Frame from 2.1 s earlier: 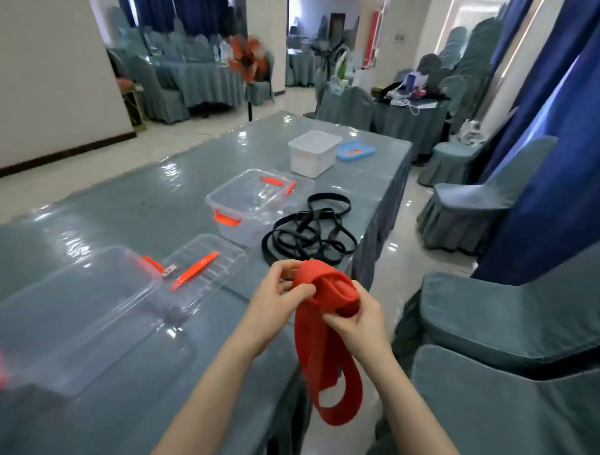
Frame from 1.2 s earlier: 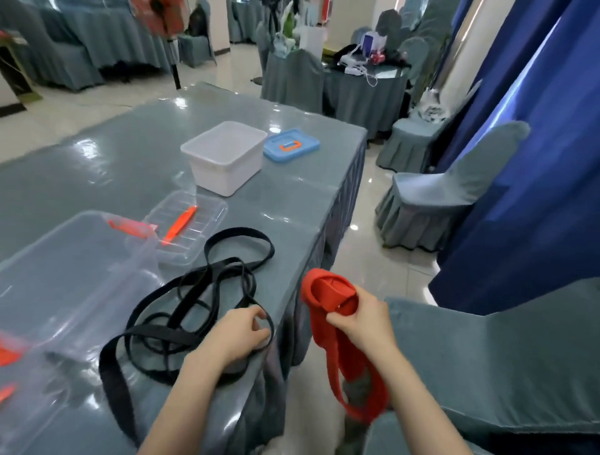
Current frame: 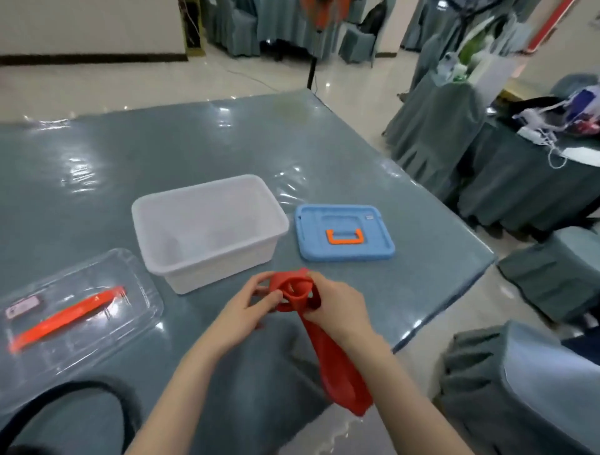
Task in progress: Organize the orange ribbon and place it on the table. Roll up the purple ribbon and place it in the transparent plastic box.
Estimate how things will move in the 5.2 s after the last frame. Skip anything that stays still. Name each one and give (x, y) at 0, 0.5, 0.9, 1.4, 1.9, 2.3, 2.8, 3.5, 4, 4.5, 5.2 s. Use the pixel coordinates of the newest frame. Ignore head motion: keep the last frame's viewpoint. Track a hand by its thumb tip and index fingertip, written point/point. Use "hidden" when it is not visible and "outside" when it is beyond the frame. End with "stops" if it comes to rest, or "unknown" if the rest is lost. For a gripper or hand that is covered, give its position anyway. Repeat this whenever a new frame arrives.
orange ribbon: (311, 319) (260, 307) (268, 314) (263, 312) (259, 320) (269, 305) (269, 305) (269, 305) hidden hidden hidden
blue lid with orange handle: (344, 233) (344, 233) (344, 233) (344, 233) (354, 232) (346, 228) (326, 214) (348, 250) hidden hidden hidden
left hand: (284, 293)/(279, 276) (252, 318)/(232, 296) (271, 323)/(247, 291) (253, 331)/(246, 302) (299, 271)/(295, 252) (333, 267)/(322, 247) (319, 252)/(305, 237) outside outside unknown
right hand: (298, 304)/(300, 273) (268, 319)/(256, 281) (303, 348)/(291, 282) (321, 279)/(289, 267) (329, 260)/(326, 243) (357, 253)/(359, 231) (340, 238)/(333, 220) (201, 423)/(173, 405) outside outside unknown

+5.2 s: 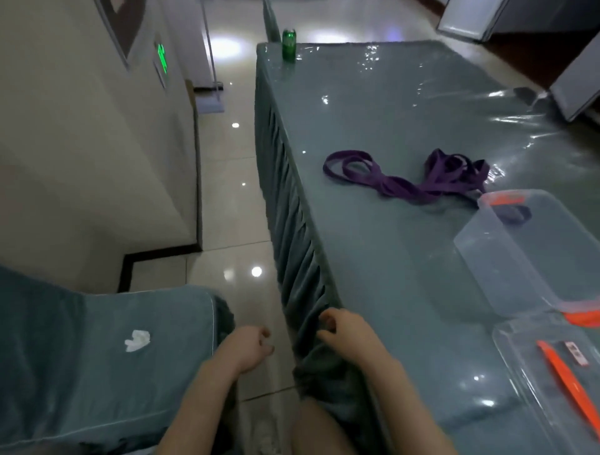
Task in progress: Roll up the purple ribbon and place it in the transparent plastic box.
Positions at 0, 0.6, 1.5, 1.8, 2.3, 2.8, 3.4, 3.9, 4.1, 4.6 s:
purple ribbon: (441, 178) (441, 178) (433, 160) (439, 149) (444, 160) (437, 176) (431, 150) (435, 164) (448, 171) (424, 164)
left hand: (273, 345)/(268, 332) (325, 201)/(326, 198) (366, 148)/(372, 140) (400, 131)/(407, 124) (425, 141)/(432, 143) (398, 159)/(408, 157) (372, 94)/(379, 86) (399, 144)/(408, 139) (421, 158)/(436, 146) (418, 126)/(414, 127)
right hand: (320, 330)/(320, 319) (345, 212)/(348, 208) (371, 158)/(392, 159) (391, 133)/(439, 128) (428, 151)/(438, 149) (374, 182)/(401, 197) (431, 195)/(435, 203) (400, 175)/(437, 185) (429, 171)/(449, 178) (455, 169)/(460, 174)

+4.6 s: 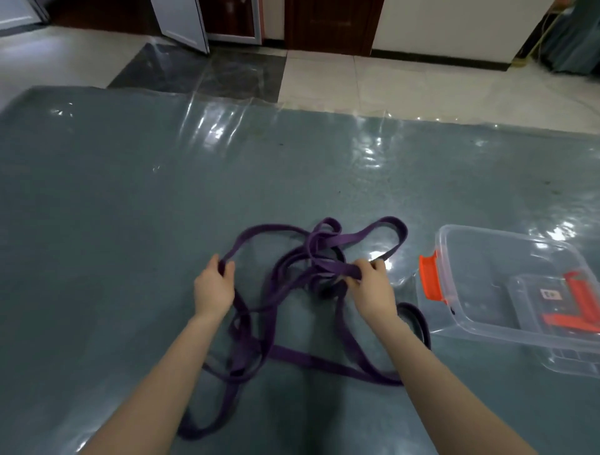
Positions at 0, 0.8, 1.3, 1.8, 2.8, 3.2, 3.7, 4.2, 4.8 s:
purple ribbon: (281, 277) (279, 289) (289, 289) (303, 291) (294, 277) (288, 283) (289, 290) (293, 286) (298, 280)
purple ribbon: (352, 338) (358, 375) (379, 348) (393, 358) (357, 368) (361, 376) (364, 378) (358, 377) (330, 361)
left hand: (229, 263)/(218, 260) (271, 270)/(261, 261) (268, 247)/(255, 269) (351, 217)/(348, 209) (259, 351)/(268, 326) (240, 377)/(235, 364) (233, 391)/(230, 384) (232, 402)/(228, 391) (245, 368)/(244, 358)
right hand: (345, 276)/(352, 272) (436, 172)/(432, 165) (431, 217)/(428, 202) (367, 270)/(376, 265) (370, 428)/(344, 344) (285, 403)/(288, 368) (284, 401)/(259, 372) (314, 360)/(318, 358) (321, 376)/(323, 371)

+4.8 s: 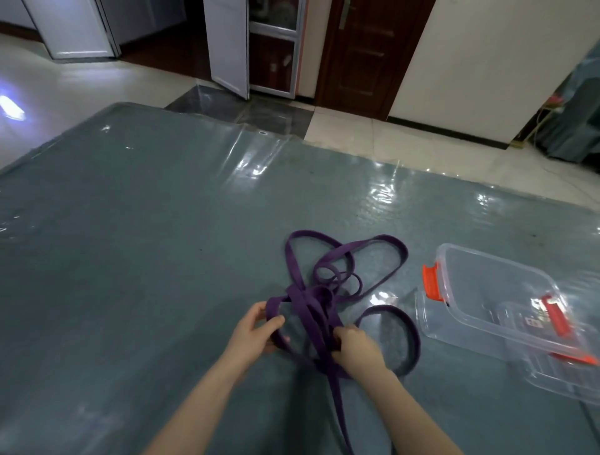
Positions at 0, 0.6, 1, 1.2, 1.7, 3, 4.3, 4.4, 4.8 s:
purple ribbon: (319, 277) (326, 267) (326, 286) (326, 286) (326, 286) (321, 275) stops
purple ribbon: (342, 342) (350, 361) (370, 370) (395, 369) (377, 380) (401, 358) stops
left hand: (283, 319)/(282, 313) (325, 334)/(327, 319) (382, 363)/(399, 373) (398, 391)/(412, 386) (354, 397)/(353, 359) (311, 304)/(303, 296) (295, 292)/(273, 265) (296, 293)/(281, 271) (305, 279)/(288, 263)
right hand: (336, 349)/(337, 346) (346, 340)/(342, 308) (386, 372)/(395, 337) (442, 399)/(452, 366) (445, 436)/(461, 393) (325, 333)/(336, 316) (313, 304)/(319, 300) (318, 299)/(327, 298) (323, 287)/(331, 286)

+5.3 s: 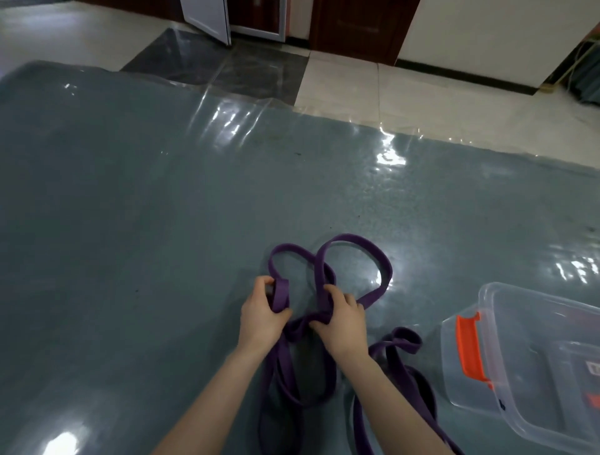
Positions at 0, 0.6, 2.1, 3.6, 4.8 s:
purple ribbon: (305, 314) (300, 306) outside hidden hidden
left hand: (291, 311)/(278, 286) (295, 294)/(267, 265) outside outside unknown
right hand: (312, 318)/(328, 281) (358, 207)/(385, 188) outside unknown

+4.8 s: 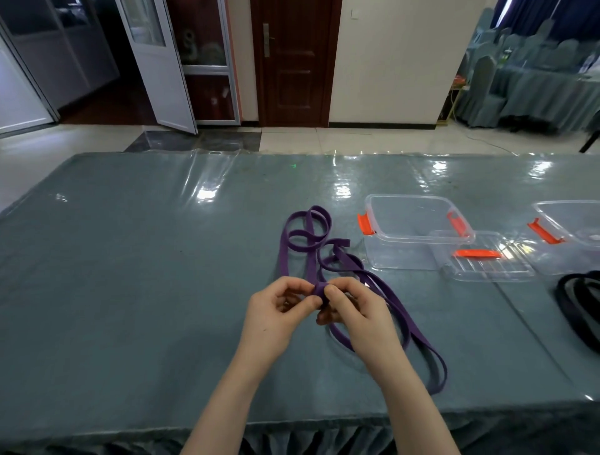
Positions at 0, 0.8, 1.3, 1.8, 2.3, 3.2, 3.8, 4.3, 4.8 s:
purple ribbon: (309, 263) (304, 271) (299, 265) (291, 257) (294, 255) (298, 253) (300, 257) (297, 256) (295, 258)
left hand: (319, 301)/(317, 292) (319, 305)/(308, 285) (306, 293)/(302, 278) (298, 281)/(287, 261) (297, 275)/(292, 260) (309, 275)/(303, 262) (310, 292)/(305, 268) (298, 286)/(296, 271) (310, 278)/(302, 263)
right hand: (327, 290)/(320, 294) (319, 291)/(316, 292) (306, 284)/(311, 281) (300, 266)/(294, 265) (302, 266)/(301, 262) (301, 270)/(295, 266) (304, 278)/(309, 273) (285, 283)/(304, 270) (301, 274)/(296, 268)

